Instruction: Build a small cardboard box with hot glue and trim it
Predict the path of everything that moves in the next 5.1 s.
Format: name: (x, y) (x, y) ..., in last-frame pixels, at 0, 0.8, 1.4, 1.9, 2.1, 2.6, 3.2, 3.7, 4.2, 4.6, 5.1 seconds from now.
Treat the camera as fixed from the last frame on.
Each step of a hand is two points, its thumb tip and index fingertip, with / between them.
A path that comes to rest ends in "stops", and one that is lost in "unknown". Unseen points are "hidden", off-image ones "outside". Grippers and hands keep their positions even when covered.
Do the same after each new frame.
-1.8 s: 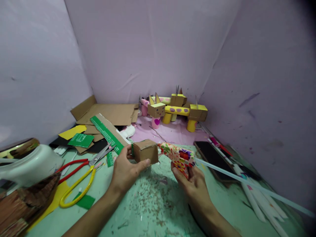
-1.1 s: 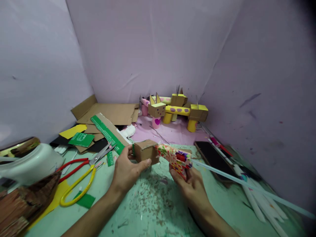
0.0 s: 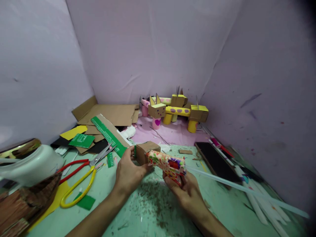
small cardboard box: (146, 151) (163, 174) (164, 177) (164, 179) (164, 180) (165, 181) (164, 177) (164, 183) stops
colorful patterned hot glue gun: (168, 164) (156, 145) stops
left hand: (153, 161)/(139, 148) (160, 186)/(152, 160) (155, 191)/(159, 185) (159, 189)/(161, 191) (158, 189)/(160, 191) (159, 190)/(162, 190) (156, 192)/(157, 186) (161, 180)/(155, 171) (161, 186)/(162, 171) (160, 184)/(162, 173) (159, 181)/(162, 172)
right hand: (165, 174)/(163, 174) (161, 143)/(165, 147) (172, 189)/(168, 183) (172, 188)/(170, 186) (172, 189)/(170, 186) (172, 188)/(171, 188) (171, 191)/(169, 186) (166, 182)/(166, 171) (167, 179)/(167, 170) (167, 180)/(166, 174) (166, 178)/(166, 172)

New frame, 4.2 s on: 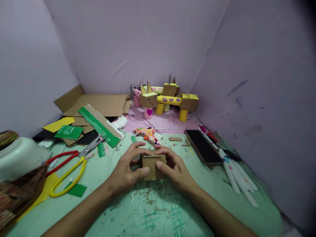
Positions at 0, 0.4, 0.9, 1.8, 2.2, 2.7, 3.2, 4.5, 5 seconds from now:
small cardboard box: (154, 167) (153, 167) (152, 167) (151, 161) (150, 161) (150, 160) (150, 161) (151, 163) (153, 163)
left hand: (150, 170)/(151, 157) (149, 168)/(151, 159) (148, 166)/(151, 158) (146, 172)/(149, 169) (147, 173)/(149, 171) (148, 173)/(149, 171) (149, 175)/(149, 172) (145, 178)/(151, 171) (147, 153)/(151, 149)
right hand: (156, 164)/(156, 156) (156, 165)/(155, 159) (155, 163)/(155, 158) (158, 168)/(154, 167) (158, 174)/(155, 169) (155, 175)/(155, 168) (155, 172)/(155, 169) (154, 176)/(154, 168) (166, 174)/(154, 146)

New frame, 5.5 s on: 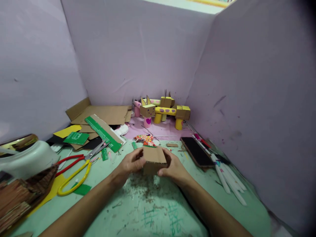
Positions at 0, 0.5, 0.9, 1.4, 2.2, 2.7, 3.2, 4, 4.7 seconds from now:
small cardboard box: (154, 161) (153, 166) (155, 172) (155, 173) (155, 167) (155, 170) (156, 171) (152, 160) (154, 160)
left hand: (150, 160)/(152, 152) (152, 182)/(152, 161) (153, 184)/(153, 163) (154, 185)/(153, 165) (153, 185)/(150, 155) (152, 187)/(150, 158) (153, 189)/(150, 159) (151, 174)/(143, 142) (137, 168)/(143, 138)
right hand: (158, 179)/(153, 148) (157, 194)/(156, 157) (154, 196)/(154, 159) (155, 197)/(155, 161) (154, 189)/(155, 155) (153, 191)/(154, 157) (154, 192)/(154, 159) (167, 172)/(155, 144) (162, 160)/(161, 145)

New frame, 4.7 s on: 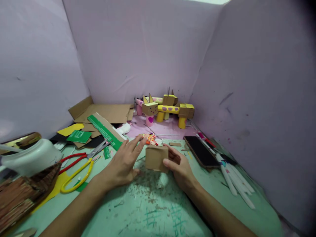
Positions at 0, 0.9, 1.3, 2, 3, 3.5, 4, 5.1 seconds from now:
small cardboard box: (157, 159) (155, 161) (152, 179) (176, 146) (170, 148) (166, 158) (162, 169) (159, 162)
scissors with red and yellow handles: (85, 161) (85, 161) (85, 161) (93, 154) (90, 164) (104, 143) (137, 154) (136, 150)
left hand: (139, 167)/(145, 137) (147, 157)/(154, 151) (150, 157)/(156, 156) (91, 162)/(94, 157) (85, 165)/(93, 158) (112, 139)/(121, 133) (152, 162)/(145, 145) (148, 154)/(146, 144)
right hand: (164, 160)/(163, 145) (170, 191)/(162, 139) (168, 189)/(150, 154) (184, 143)/(179, 136) (177, 143)/(171, 142) (171, 148)/(162, 150) (164, 155)/(157, 151) (167, 164)/(159, 149)

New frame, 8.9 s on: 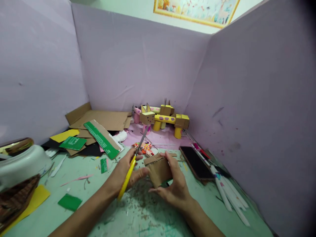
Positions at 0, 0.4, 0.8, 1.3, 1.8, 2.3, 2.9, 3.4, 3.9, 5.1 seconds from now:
small cardboard box: (159, 170) (152, 164) (159, 175) (174, 162) (176, 157) (172, 158) (172, 159) (171, 159) (167, 160) (167, 163)
scissors with red and yellow handles: (133, 163) (128, 162) (137, 169) (135, 169) (140, 170) (145, 172) (144, 174) (143, 174) (127, 159) (129, 159)
left hand: (150, 169)/(141, 156) (143, 159)/(140, 150) (151, 164)/(157, 164) (139, 164)/(144, 156) (140, 169)/(147, 153) (139, 173)/(148, 156) (134, 174)/(146, 164) (138, 176)/(147, 166) (136, 153)/(134, 152) (139, 163)/(134, 152)
right hand: (148, 192)/(166, 153) (167, 187)/(171, 146) (168, 190)/(160, 151) (180, 180)/(178, 146) (178, 159)/(174, 147) (174, 163)/(176, 147) (173, 164)/(176, 148) (172, 164)/(175, 148) (164, 169)/(174, 149) (162, 169)/(173, 154)

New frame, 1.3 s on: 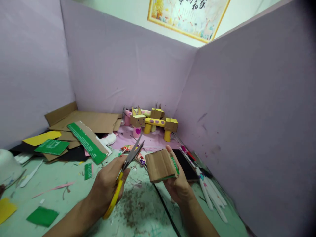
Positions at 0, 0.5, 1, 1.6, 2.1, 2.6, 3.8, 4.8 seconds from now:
small cardboard box: (161, 165) (164, 160) (161, 161) (160, 162) (159, 162) (156, 163) (155, 166) (149, 165)
scissors with red and yellow handles: (122, 174) (128, 174) (133, 177) (131, 179) (130, 179) (114, 164) (117, 163) (121, 166)
left hand: (126, 169)/(132, 160) (128, 173)/(136, 157) (126, 178)/(137, 160) (121, 179)/(134, 168) (125, 182)/(135, 170) (124, 157)/(122, 156) (127, 167)/(122, 156) (142, 169)/(129, 157)
right hand: (167, 183)/(167, 149) (166, 162)/(163, 150) (162, 166)/(165, 150) (161, 168)/(165, 151) (160, 167)/(164, 151) (152, 173)/(162, 152) (150, 173)/(161, 157) (156, 184)/(161, 153)

